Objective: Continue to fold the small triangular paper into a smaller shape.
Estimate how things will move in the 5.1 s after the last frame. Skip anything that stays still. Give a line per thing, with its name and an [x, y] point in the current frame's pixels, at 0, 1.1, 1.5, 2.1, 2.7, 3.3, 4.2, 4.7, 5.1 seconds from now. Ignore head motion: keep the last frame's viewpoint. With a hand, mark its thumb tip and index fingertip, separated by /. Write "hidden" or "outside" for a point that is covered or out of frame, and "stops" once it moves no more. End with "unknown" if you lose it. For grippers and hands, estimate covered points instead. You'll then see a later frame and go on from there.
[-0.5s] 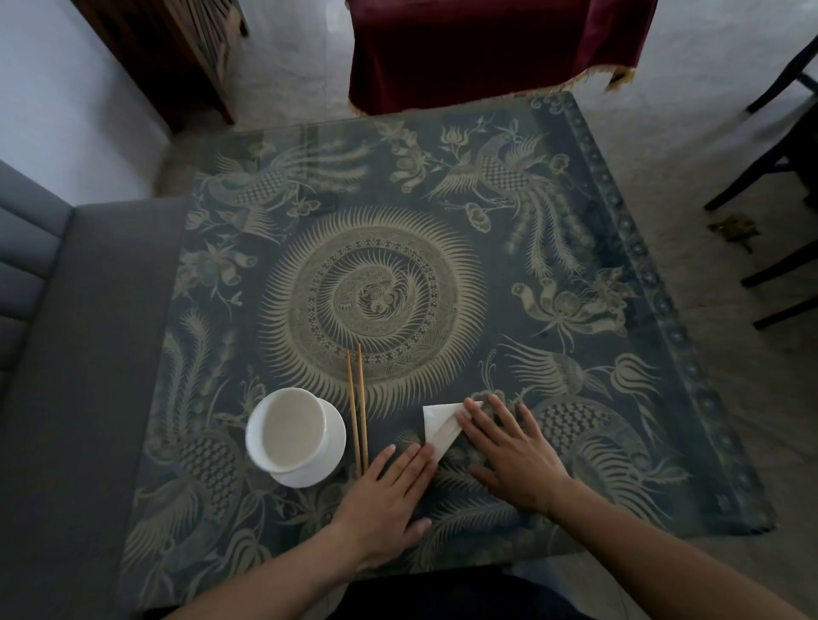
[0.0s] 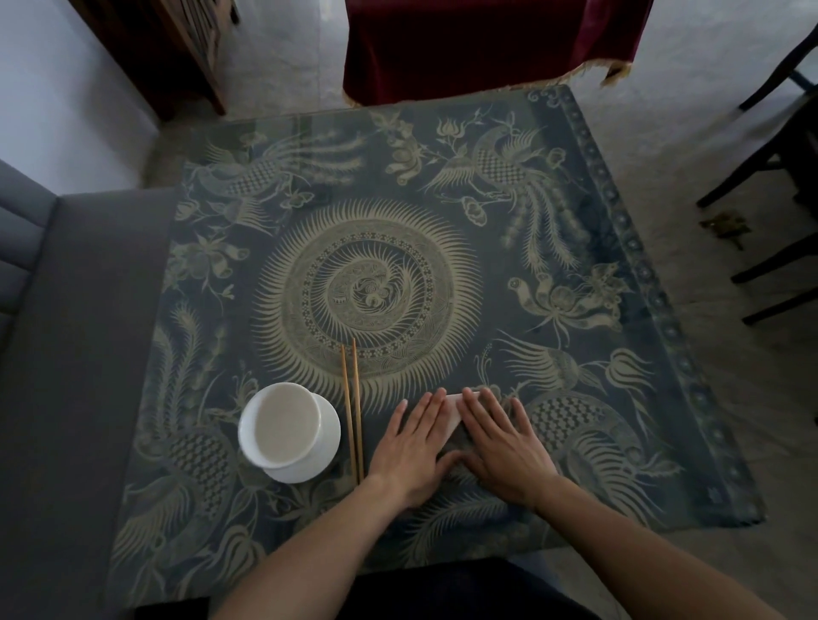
white folded paper napkin: [452, 414] [448, 427] [455, 421] [452, 438] stops
left hand: [457, 447]/[443, 396] [445, 409]/[438, 404] [445, 414]/[441, 405] [430, 415]/[433, 411] [439, 418]/[431, 414] [437, 459]/[446, 426] [431, 487]/[448, 431] [425, 492]/[449, 432] [427, 492]/[455, 435]
right hand: [460, 449]/[464, 397] [452, 415]/[469, 391] [461, 417]/[468, 391] [468, 431]/[468, 423] [464, 443]/[461, 428] [457, 464]/[467, 428] [471, 500]/[456, 450] [475, 501]/[451, 455] [480, 494]/[458, 452]

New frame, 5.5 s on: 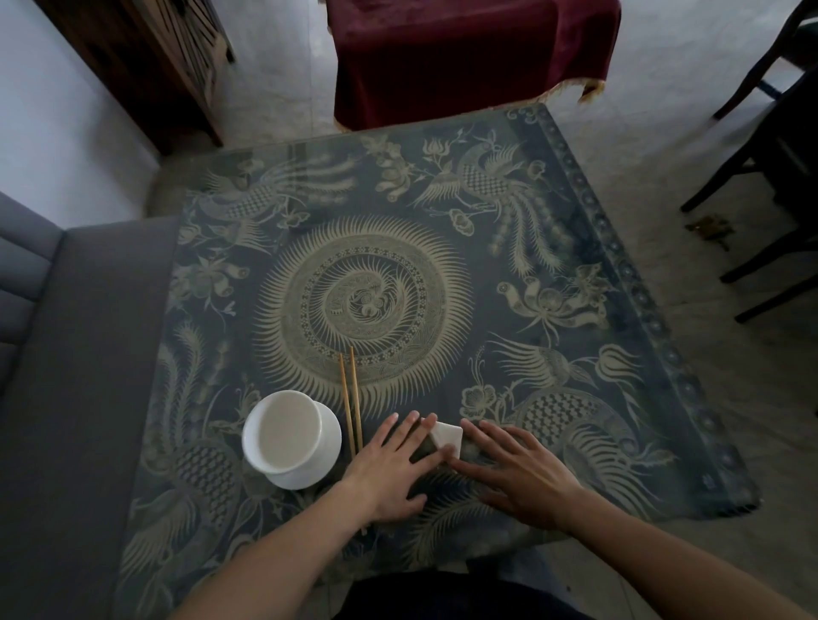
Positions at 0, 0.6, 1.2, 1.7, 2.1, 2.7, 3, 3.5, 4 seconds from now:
white folded paper napkin: [447, 438] [445, 439] [447, 437] [449, 436] [435, 407] [393, 419] stops
left hand: [425, 491]/[451, 440] [424, 486]/[453, 433] [439, 427]/[436, 407] [443, 424]/[440, 415] [430, 424]/[426, 417] [391, 436]/[386, 432] [386, 431]/[382, 431] [383, 428]/[379, 438] [385, 424]/[375, 435]
right hand: [481, 495]/[453, 450] [480, 488]/[449, 453] [447, 451]/[452, 422] [450, 435]/[456, 429] [435, 416]/[439, 412] [410, 423]/[412, 425] [408, 423]/[411, 424] [406, 419]/[413, 422] [407, 419]/[417, 420]

